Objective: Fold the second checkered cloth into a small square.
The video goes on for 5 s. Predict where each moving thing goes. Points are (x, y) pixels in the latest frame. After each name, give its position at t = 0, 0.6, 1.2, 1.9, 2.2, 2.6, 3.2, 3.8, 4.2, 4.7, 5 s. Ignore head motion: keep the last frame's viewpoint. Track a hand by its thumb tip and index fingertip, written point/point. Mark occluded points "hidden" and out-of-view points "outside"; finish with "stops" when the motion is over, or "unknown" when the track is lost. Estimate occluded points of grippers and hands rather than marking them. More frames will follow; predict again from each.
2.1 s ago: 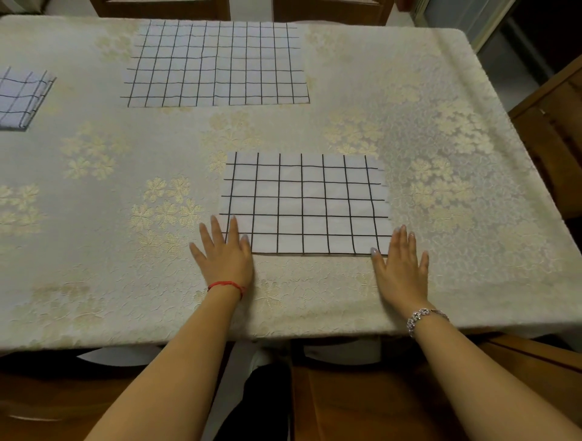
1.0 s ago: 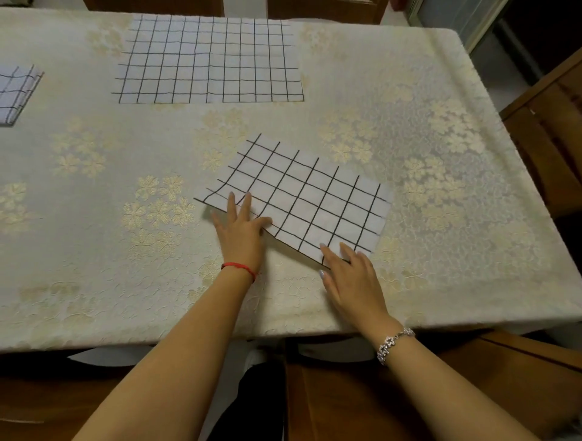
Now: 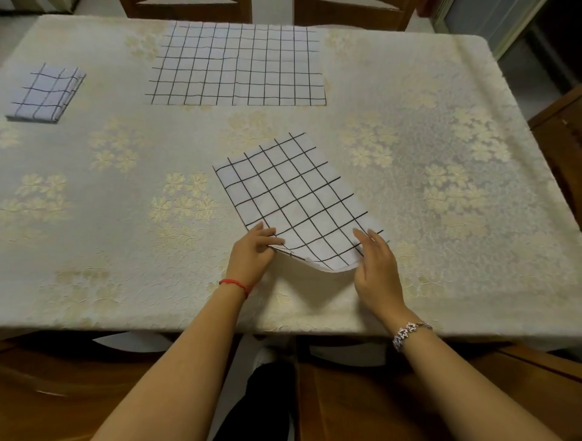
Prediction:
white checkered cloth: (298, 202) (290, 200) (286, 200) (288, 201) (283, 205) (274, 213) (271, 204) stops
left hand: (266, 249)/(283, 241) (253, 240)/(257, 231) (255, 228)/(255, 226) (233, 216)/(240, 224) (227, 214)/(230, 225) (224, 225)/(224, 233) (213, 215)/(218, 216) (209, 200)/(211, 201) (214, 199)/(202, 193) (265, 216)/(261, 197) (257, 216)/(250, 197)
right hand: (365, 262)/(355, 229) (368, 258)/(372, 227) (352, 243)/(355, 227) (349, 218)/(348, 224) (341, 219)/(336, 226) (332, 212)/(328, 222) (325, 189)/(321, 192) (322, 183)/(326, 177) (320, 183)/(330, 174) (271, 214)/(273, 191) (288, 213)/(295, 187)

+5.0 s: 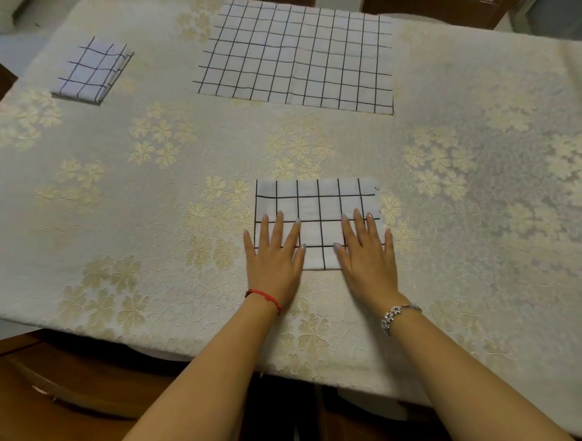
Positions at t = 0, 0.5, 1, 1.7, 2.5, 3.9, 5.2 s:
white checkered cloth: (319, 224) (317, 223) (316, 224) (318, 224) (346, 239) (389, 253) (393, 248)
left hand: (302, 243)/(295, 216) (282, 223)/(276, 200) (270, 209)/(266, 187) (261, 228)/(258, 231) (307, 262)/(302, 262) (351, 241)/(355, 242) (352, 224)/(359, 220)
right hand: (338, 243)/(349, 213) (354, 230)/(366, 200) (361, 238)/(372, 209) (371, 256)/(368, 240) (346, 311)/(349, 270) (438, 280)/(431, 293) (445, 258)/(439, 275)

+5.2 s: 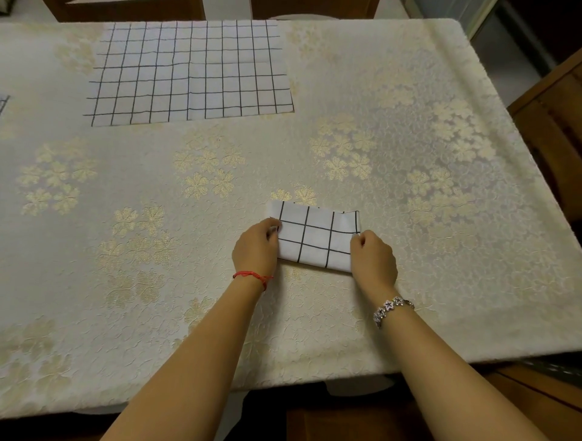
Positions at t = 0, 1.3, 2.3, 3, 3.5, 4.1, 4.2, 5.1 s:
white checkered cloth: (316, 236) (316, 236) (312, 233) (314, 232) (312, 237) (311, 244) (311, 244) (312, 252)
left hand: (271, 224)/(278, 218) (300, 241)/(299, 212) (286, 231)/(283, 203) (246, 231)/(241, 235) (262, 250)/(259, 256) (268, 261)/(267, 264) (268, 261)/(266, 260) (270, 277)/(272, 269)
right hand: (360, 235)/(359, 251) (331, 239)/(342, 211) (332, 239)/(352, 209) (370, 238)/(373, 230) (360, 250)/(360, 253) (360, 262)/(359, 260) (360, 263)/(360, 263) (364, 256)/(360, 247)

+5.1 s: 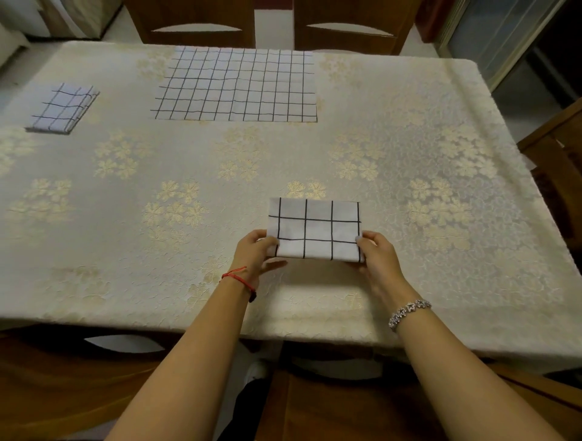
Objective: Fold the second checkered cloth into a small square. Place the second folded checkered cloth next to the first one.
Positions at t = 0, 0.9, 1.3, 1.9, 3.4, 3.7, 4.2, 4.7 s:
white checkered cloth: (315, 229) (160, 247) outside outside outside outside outside outside
left hand: (276, 243)/(279, 235) (84, 261)/(87, 261) outside outside outside outside outside outside
right hand: (358, 236)/(356, 230) (212, 210)/(202, 225) (57, 241)/(42, 260) outside outside outside outside outside

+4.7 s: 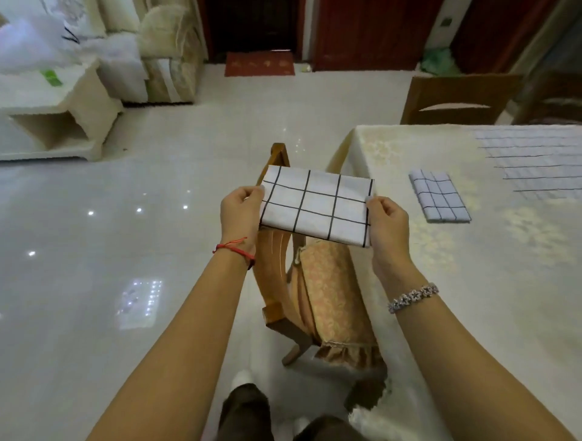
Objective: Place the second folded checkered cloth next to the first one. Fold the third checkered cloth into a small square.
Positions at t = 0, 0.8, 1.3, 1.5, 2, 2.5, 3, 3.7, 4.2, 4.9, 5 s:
white checkered cloth: (316, 206) (427, 234) (471, 264) (470, 266) (473, 263) (469, 258) (469, 258) (469, 258) (469, 258) hidden hidden
left hand: (260, 187)/(267, 189) (399, 190)/(398, 197) (452, 219)/(449, 227) (454, 224)/(452, 229) (463, 220)/(458, 224) (454, 214)/(449, 215) (448, 181)/(448, 177) (286, 88)/(289, 81) (139, 76)/(147, 70) (125, 49)/(132, 46) (140, 40)/(147, 37)
right hand: (370, 200)/(362, 208) (481, 263)/(462, 264) (512, 297)/(497, 293) (510, 297)/(502, 296) (511, 293)/(504, 292) (511, 288)/(505, 294) (530, 255)/(524, 251) (374, 124)/(371, 117) (232, 83)/(231, 78) (207, 49)/(204, 46) (217, 40)/(214, 38)

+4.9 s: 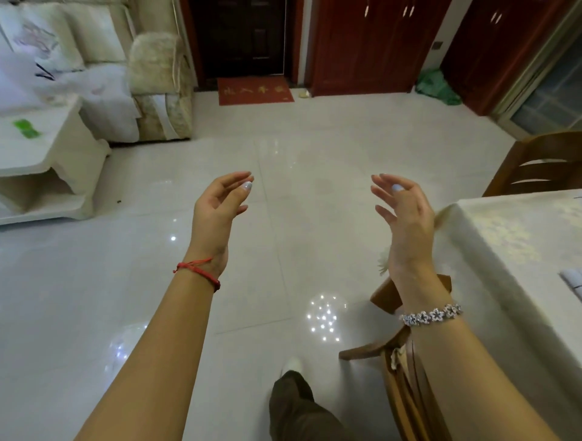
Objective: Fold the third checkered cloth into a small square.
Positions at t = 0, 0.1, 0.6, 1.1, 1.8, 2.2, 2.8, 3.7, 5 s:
left hand: (247, 185)/(249, 173) (260, 161)/(263, 151) (305, 105)/(308, 101) (336, 74)/(341, 69) (425, 60)/(431, 62) (468, 58)/(475, 55) (532, 51)/(539, 48) outside outside
right hand: (395, 187)/(381, 177) (397, 165)/(383, 157) (400, 114)/(391, 110) (413, 89)/(406, 83) (490, 85)/(488, 84) (543, 85)/(540, 76) outside outside outside

